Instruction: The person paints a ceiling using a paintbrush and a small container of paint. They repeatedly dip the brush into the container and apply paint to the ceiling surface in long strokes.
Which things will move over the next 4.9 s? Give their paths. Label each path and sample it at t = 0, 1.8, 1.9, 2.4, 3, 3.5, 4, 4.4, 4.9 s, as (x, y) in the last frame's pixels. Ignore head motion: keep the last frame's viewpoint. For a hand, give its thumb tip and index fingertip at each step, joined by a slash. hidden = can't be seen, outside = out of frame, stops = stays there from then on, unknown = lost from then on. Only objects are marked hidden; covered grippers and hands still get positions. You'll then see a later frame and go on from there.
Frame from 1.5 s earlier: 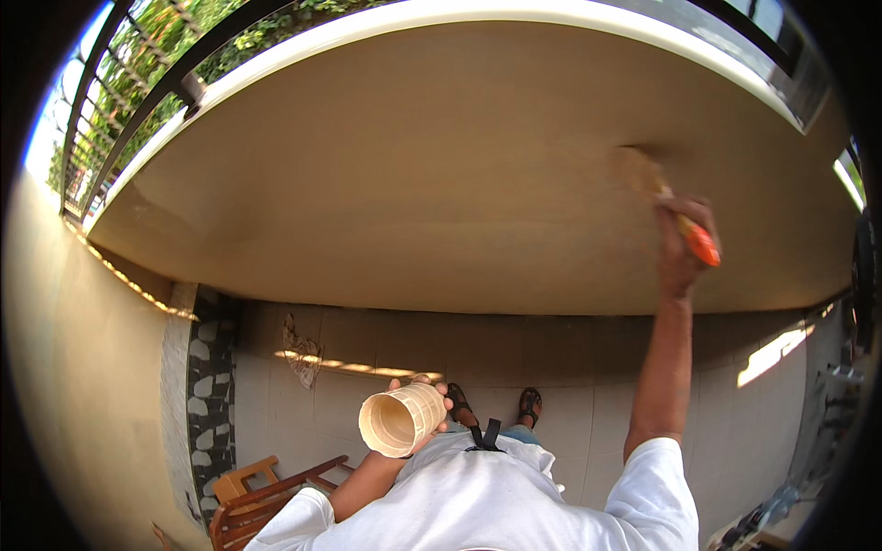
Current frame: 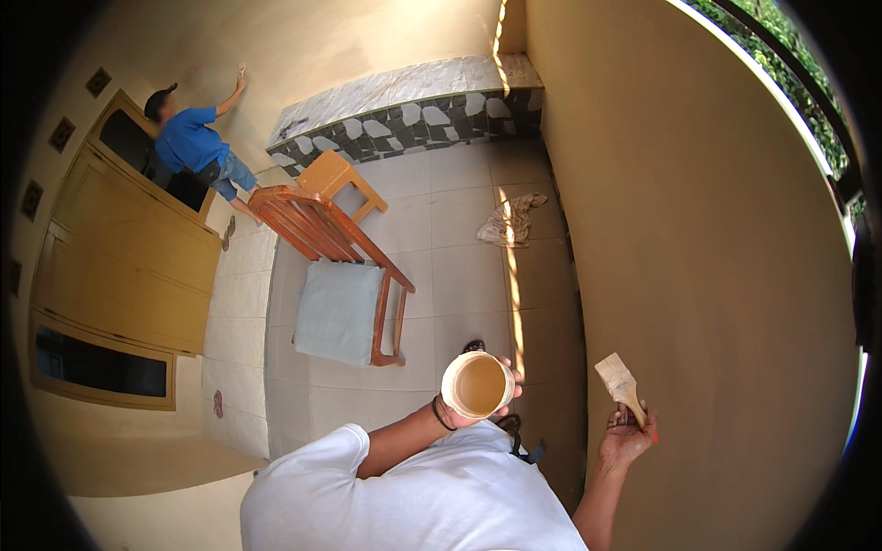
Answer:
paintbrush with orange-tipped wooden handle: (626, 394) (408, 210) (385, 235) (326, 310) (339, 336) (373, 382) (445, 500) (502, 513) (510, 512)
small plastic paint cup: (478, 384) (401, 257) (381, 273) (341, 340) (368, 327) (396, 365) (460, 473) (516, 487) (510, 485)
wooden chair with grey cushion: (338, 282) (338, 282) (338, 282) (338, 282) (329, 274) (320, 290) (315, 393) (366, 496) outside
left hand: (474, 351)/(504, 361) (379, 238)/(407, 212) (357, 257)/(383, 228) (316, 345)/(317, 309) (352, 357)/(334, 338) (394, 397)/(363, 387) (471, 504)/(434, 502) (534, 511)/(500, 521) (539, 498)/(515, 517)
right hand: (655, 411)/(641, 400) (436, 210)/(439, 209) (409, 224)/(411, 225) (300, 165)/(303, 180) (269, 191)/(273, 206) (228, 239)/(236, 244) (199, 386)/(209, 385) (262, 523)/(265, 523) outside

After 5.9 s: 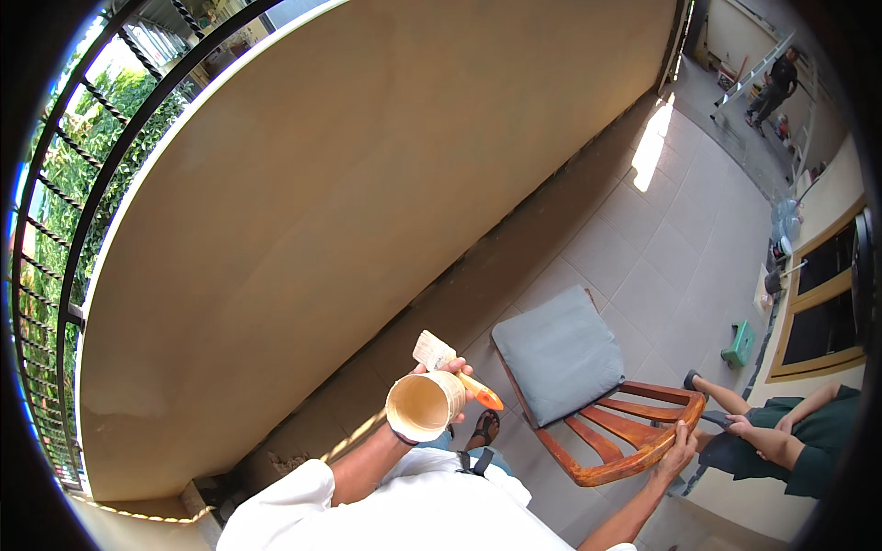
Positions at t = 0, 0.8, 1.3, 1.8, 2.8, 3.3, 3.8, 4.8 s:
paintbrush with orange-tipped wooden handle: (456, 371) (432, 310) (495, 219) (527, 203) (549, 206) (539, 191) (503, 216) (497, 228)
small plastic paint cup: (423, 405) (411, 353) (383, 324) (448, 270) (488, 257) stops
wooden chair with grey cushion: (582, 388) (514, 311) stops
left hand: (417, 363)/(459, 362) (399, 309)/(438, 309) (368, 297)/(396, 286) (428, 258)/(450, 240) (474, 265)/(485, 251) (469, 263)/(480, 251) (457, 262)/(468, 251) (460, 263)/(470, 253)
right hand: (689, 423)/(689, 422) (461, 332)/(459, 327) (532, 214)/(521, 220) (562, 181)/(543, 196) (564, 198)/(555, 201) (550, 180)/(548, 175) (504, 219)/(504, 208) (496, 234)/(496, 224)

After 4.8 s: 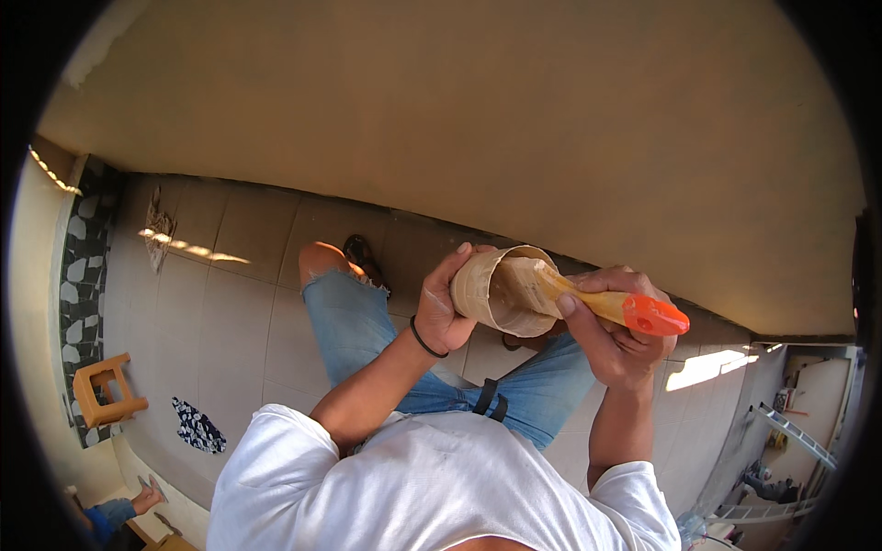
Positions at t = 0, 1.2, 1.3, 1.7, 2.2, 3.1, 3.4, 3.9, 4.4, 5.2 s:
paintbrush with orange-tipped wooden handle: (572, 296) (594, 284) (590, 280) (596, 249) (718, 47) (770, 91) (782, 129) (673, 119) hidden hidden
small plastic paint cup: (506, 289) (494, 272) (496, 270) (494, 251) (420, 303) (407, 302) (414, 310) (423, 318) (418, 311) (410, 306)
left hand: (462, 246)/(489, 251) (466, 239)/(500, 243) (471, 237)/(503, 238) (463, 230)/(499, 231) (387, 280)/(435, 275) (380, 276)/(430, 272) (387, 277)/(438, 275) (396, 285)/(443, 283) (390, 287)/(439, 280) (369, 284)/(429, 271)
right hand: (556, 298)/(579, 289) (610, 276)/(611, 280) (615, 273)/(612, 275) (627, 253)/(615, 243) (733, 64)/(742, 63) (760, 86)/(770, 94) (768, 115)/(780, 122) (681, 127)/(679, 122) unknown

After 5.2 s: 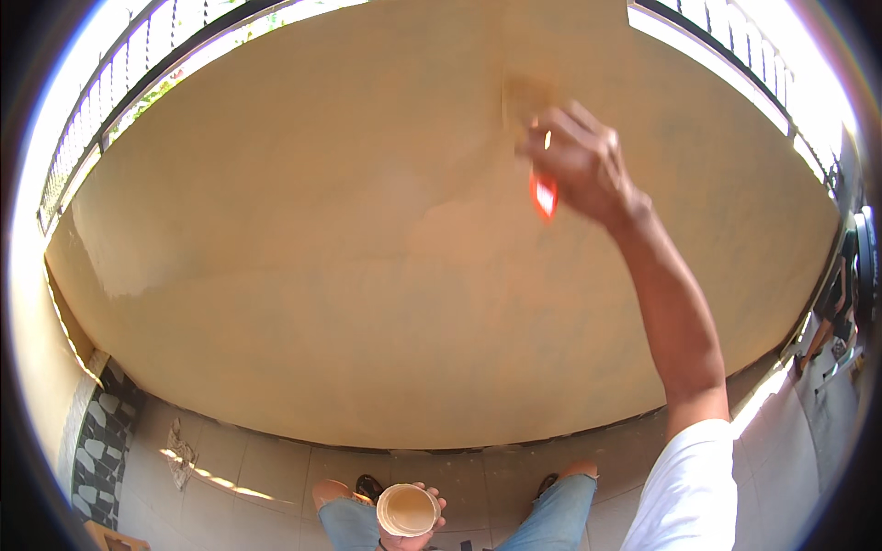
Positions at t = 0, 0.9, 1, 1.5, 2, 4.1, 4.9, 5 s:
paintbrush with orange-tipped wooden handle: (535, 142) (527, 56) (530, 109) (515, 180) (619, 130) (413, 288) (494, 108) (553, 30)
small plastic paint cup: (408, 511) (406, 513) (407, 514) (407, 518) (405, 523) (370, 530) stops
left hand: (373, 500)/(417, 485) (371, 499)/(416, 487) (372, 500)/(418, 488) (384, 504)/(418, 494) (384, 509)/(415, 498) (356, 516)/(381, 509) stops
right hand: (539, 143)/(531, 140) (544, 72)/(528, 66) (543, 116)/(527, 111) (523, 196)/(512, 195) (603, 144)/(596, 139) (418, 281)/(403, 286) (497, 125)/(491, 120) (542, 31)/(543, 32)

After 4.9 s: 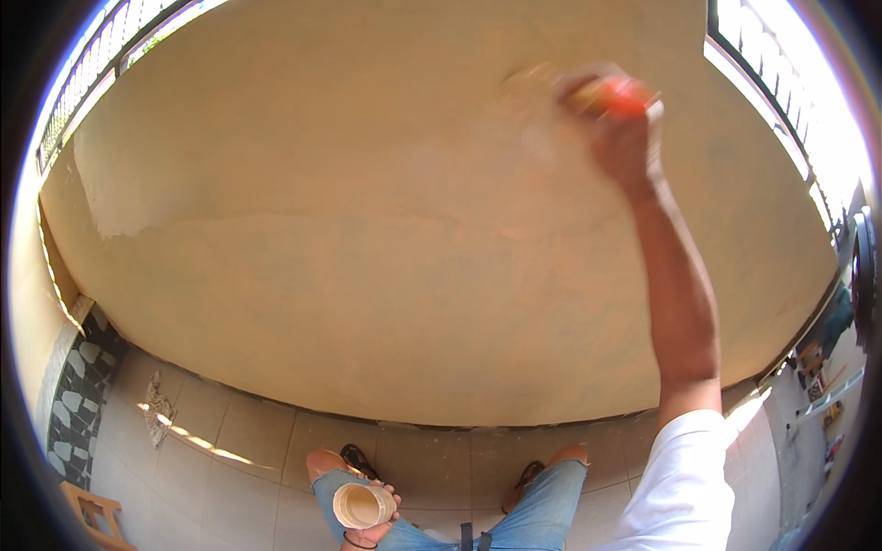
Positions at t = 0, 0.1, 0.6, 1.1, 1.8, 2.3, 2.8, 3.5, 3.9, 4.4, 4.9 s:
paintbrush with orange-tipped wooden handle: (573, 92) (642, 38) (527, 56) (353, 65) (274, 160) (611, 19) (641, 15) (663, 251) (474, 279) (356, 255) (621, 192)
right hand: (573, 110)/(569, 103) (631, 36)/(632, 37) (529, 63)/(529, 61) (380, 73)/(367, 66) (291, 150)/(288, 155) (603, 8)/(604, 5) outside (644, 244)/(650, 240) (472, 294)/(472, 281) (361, 266)/(347, 261) (610, 180)/(612, 177)

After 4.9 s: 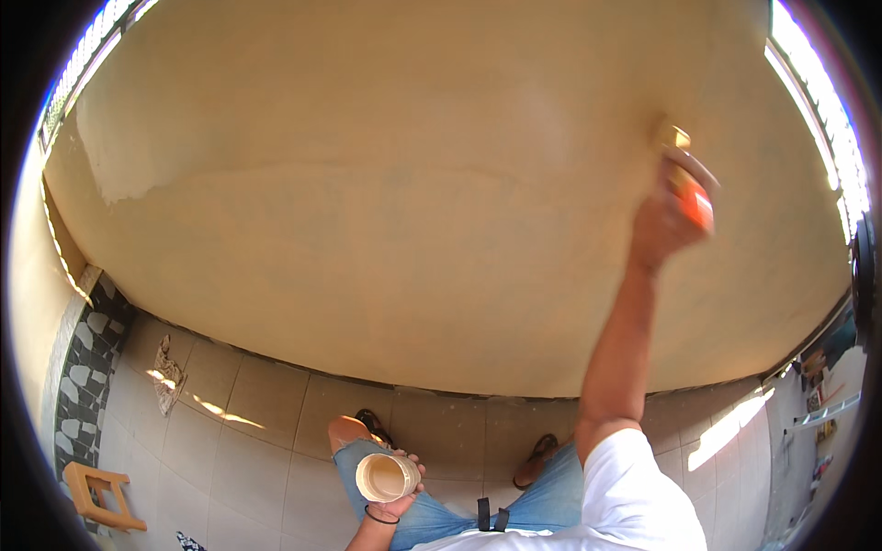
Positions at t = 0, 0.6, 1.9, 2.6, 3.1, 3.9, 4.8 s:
paintbrush with orange-tipped wooden handle: (681, 168) (734, 146) (687, 32) outside outside outside outside
small plastic paint cup: (386, 477) (392, 475) (194, 442) (162, 364) (175, 339) hidden (176, 353)
left hand: (371, 462)/(399, 453) (372, 463)/(401, 453) (191, 400)/(222, 401) (171, 328)/(198, 324) (185, 303)/(212, 300) unknown
right hand: (670, 154)/(674, 152) (711, 122)/(711, 125) (660, 26)/(665, 22) outside outside outside outside

